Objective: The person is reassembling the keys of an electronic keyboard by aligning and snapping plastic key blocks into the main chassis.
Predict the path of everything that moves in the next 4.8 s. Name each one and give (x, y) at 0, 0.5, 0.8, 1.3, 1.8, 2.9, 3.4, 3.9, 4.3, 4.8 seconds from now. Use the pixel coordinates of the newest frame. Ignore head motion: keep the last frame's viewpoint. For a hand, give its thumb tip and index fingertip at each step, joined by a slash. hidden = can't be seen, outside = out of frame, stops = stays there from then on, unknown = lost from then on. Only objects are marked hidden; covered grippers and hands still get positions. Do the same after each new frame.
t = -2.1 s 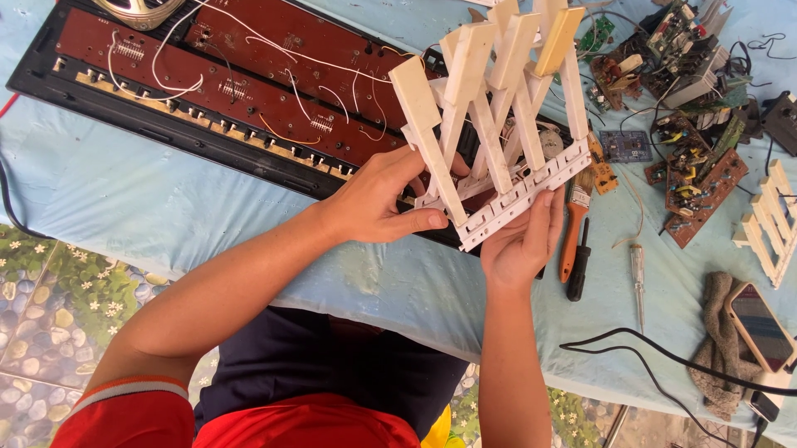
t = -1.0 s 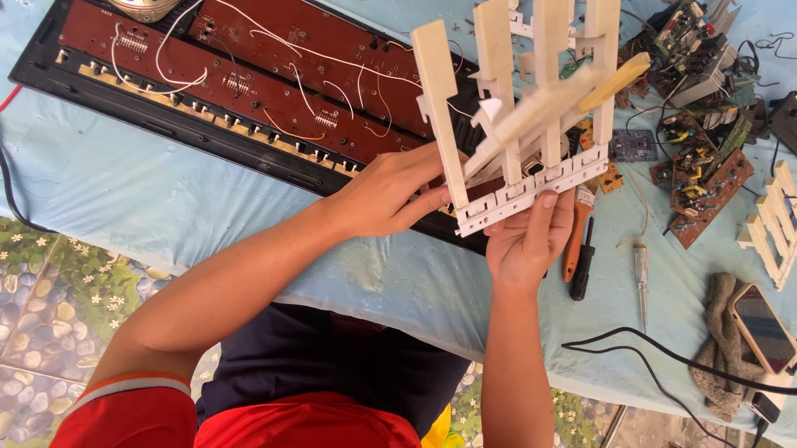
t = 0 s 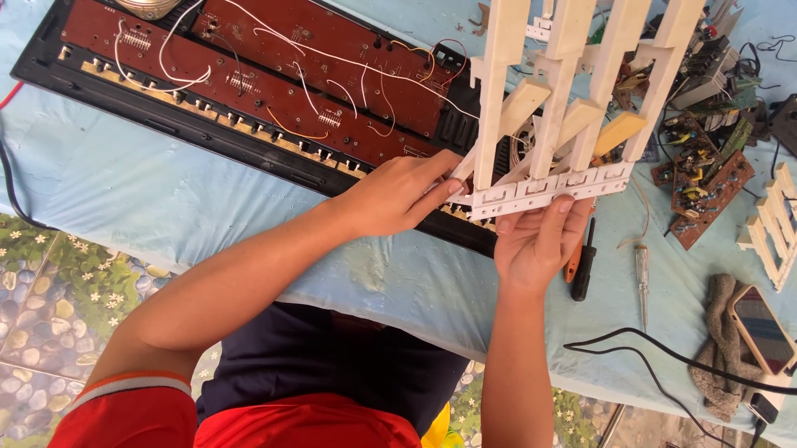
white three-key block with one yellowed key: (529, 147) (516, 142) (515, 142) (511, 140) (515, 144) (523, 137) (522, 140) (517, 141) (520, 137) (462, 82)
white four-key block: (564, 109) (567, 110) (559, 107) (549, 111) (545, 114) (540, 115) (549, 115) (552, 115) (565, 103) (652, 136)
left hand: (456, 183)/(454, 185) (453, 179)/(456, 177) (452, 176)/(457, 173) (453, 180)/(454, 178) (453, 183)/(456, 178) (452, 182)/(450, 181) (453, 182)/(455, 180) (451, 180)/(454, 177) (453, 180)/(454, 177) (407, 111)/(427, 108)
right hand: (567, 204)/(593, 162) (569, 208)/(594, 168) (566, 208)/(596, 169) (559, 209)/(596, 169) (558, 207)/(596, 166) (556, 205)/(590, 161) (557, 210)/(598, 169) (560, 209)/(599, 168) (563, 207)/(601, 174) (613, 206)/(606, 206)

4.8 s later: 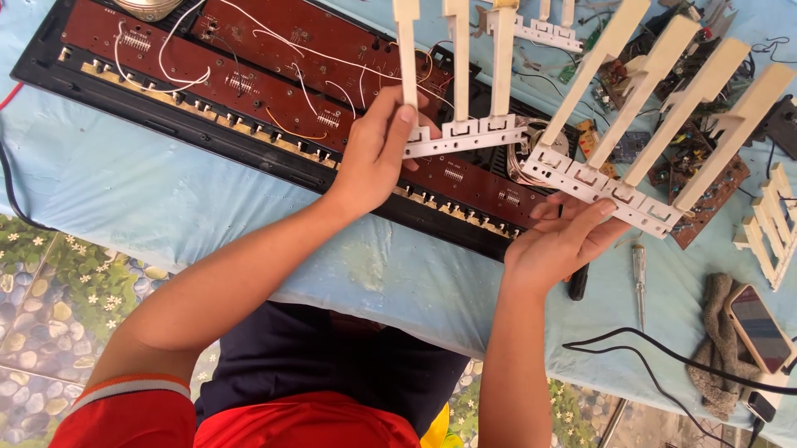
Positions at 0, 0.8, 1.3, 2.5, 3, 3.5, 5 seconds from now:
white three-key block with one yellowed key: (461, 81) (469, 82) (465, 81) (465, 83) (478, 86) (475, 79) (496, 72)
white four-key block: (648, 134) (636, 127) (635, 127) (627, 123) (628, 128) (634, 143) (654, 159)
left hand: (406, 110)/(426, 107) (398, 104)/(423, 111) (395, 102)/(421, 108) (397, 104)/(424, 109) (402, 118)/(427, 114) (401, 120)/(424, 109) (428, 137)/(447, 115)
right hand: (610, 204)/(603, 204) (607, 204)/(592, 209) (611, 202)/(596, 207) (603, 202)/(607, 198) (599, 204)/(626, 200) (593, 201)/(619, 201) (584, 194)/(574, 195)

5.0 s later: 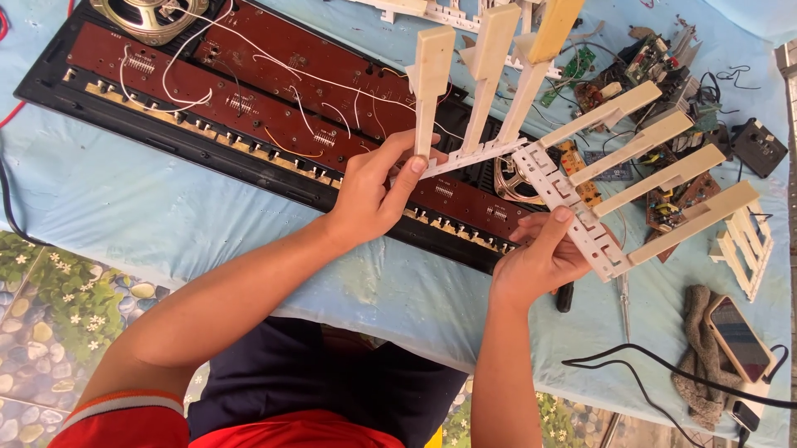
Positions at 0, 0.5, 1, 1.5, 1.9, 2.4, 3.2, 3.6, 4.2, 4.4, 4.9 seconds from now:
white three-key block with one yellowed key: (483, 100) (496, 105) (502, 115) (505, 118) (516, 127) stops
white four-key block: (629, 178) (633, 173) (641, 169) (642, 171) (636, 176) (639, 172) (629, 178) (634, 170) (623, 176) (634, 161) (628, 168)
left hand: (421, 157)/(439, 138) (426, 162)/(441, 140) (427, 168)/(441, 145) (429, 172)/(443, 151) (437, 183)/(449, 164) (436, 182)/(447, 163) stops
right hand: (567, 210)/(558, 211) (558, 214)/(563, 209) (557, 208)/(568, 205) (558, 210)/(564, 210) (561, 215)/(558, 212) (553, 212)/(582, 215) (560, 211)/(568, 206) (560, 209)/(573, 204) (558, 214)/(564, 208) stops

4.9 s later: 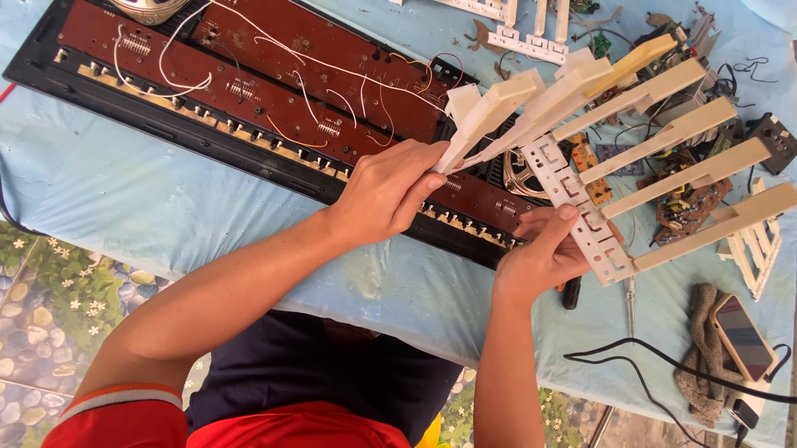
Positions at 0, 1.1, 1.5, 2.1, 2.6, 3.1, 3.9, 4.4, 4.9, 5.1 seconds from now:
right hand: (574, 208)/(574, 203) (568, 210)/(571, 199) (569, 212)/(561, 204) (566, 212)/(568, 197) (576, 211)/(583, 192) (563, 216)/(573, 202) (569, 210)/(568, 197) (566, 210)/(557, 198) (564, 208)/(564, 196) (563, 210)/(564, 197)

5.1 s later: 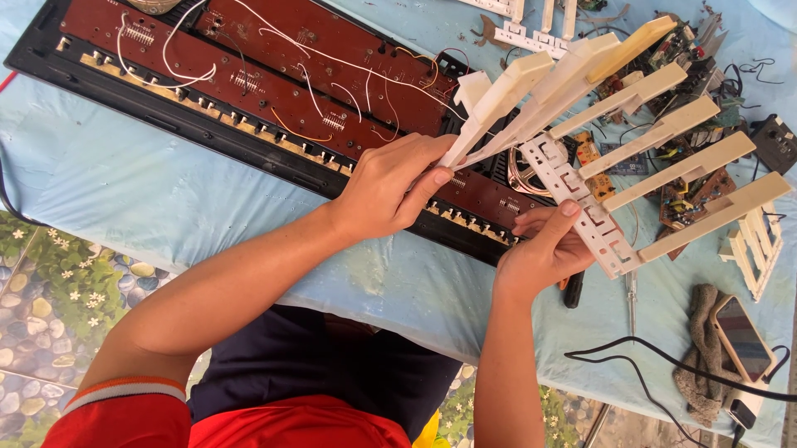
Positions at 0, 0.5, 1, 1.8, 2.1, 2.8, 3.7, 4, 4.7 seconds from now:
white three-key block with one yellowed key: (538, 105) (539, 103) (537, 102) (525, 96) (525, 95) (525, 94) (521, 92) stops

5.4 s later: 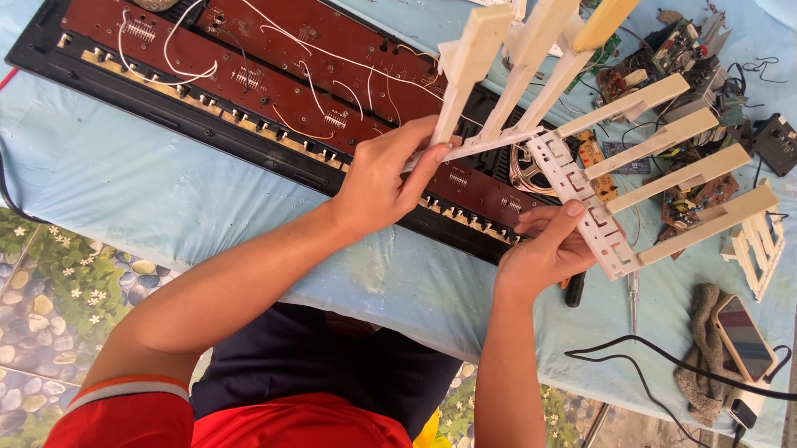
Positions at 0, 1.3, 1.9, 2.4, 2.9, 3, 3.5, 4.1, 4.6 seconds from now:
white four-key block: (645, 167) (646, 168) (654, 159) (649, 157) (656, 149) (654, 141) (626, 145) (665, 140) (629, 144)
right hand: (571, 210)/(579, 197) (577, 208)/(584, 193) (577, 202)/(577, 188) (567, 198)/(572, 188) (561, 199)/(576, 198) (560, 198)/(575, 196) (559, 203)/(593, 197) (566, 206)/(583, 187) (553, 202)/(574, 171)

